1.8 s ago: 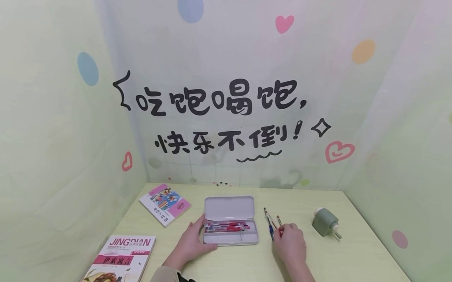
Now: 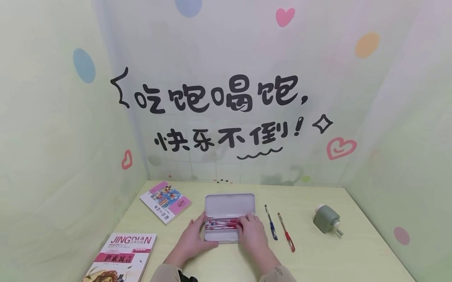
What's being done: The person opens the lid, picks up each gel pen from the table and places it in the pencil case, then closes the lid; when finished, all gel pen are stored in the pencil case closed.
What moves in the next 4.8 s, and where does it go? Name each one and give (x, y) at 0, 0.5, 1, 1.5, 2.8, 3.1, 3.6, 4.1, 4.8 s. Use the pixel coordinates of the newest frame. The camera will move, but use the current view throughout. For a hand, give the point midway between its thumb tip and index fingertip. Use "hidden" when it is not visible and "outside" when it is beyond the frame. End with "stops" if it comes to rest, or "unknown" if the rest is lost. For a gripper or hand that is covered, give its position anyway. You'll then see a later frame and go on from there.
red gel pen: (286, 231) (286, 231) (286, 231) hidden (284, 230) (281, 224) (247, 222) (227, 224) (225, 224)
right hand: (238, 227) (239, 224) (242, 224) (265, 221) (289, 235) (286, 229) (254, 226) (240, 228) (233, 228)

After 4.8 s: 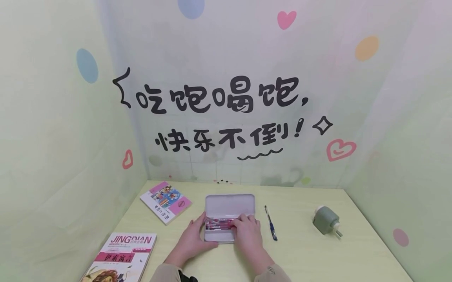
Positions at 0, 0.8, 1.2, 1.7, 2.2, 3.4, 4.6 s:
blue gel pen: (271, 223) (271, 223) (271, 223) (272, 223) (272, 223) (239, 218) (225, 223)
right hand: (233, 228) (259, 219) (278, 222) (273, 229) (276, 232) (250, 223) (239, 225)

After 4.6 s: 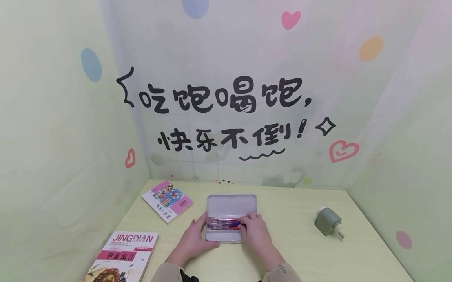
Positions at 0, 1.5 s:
right hand: (240, 225) (250, 198)

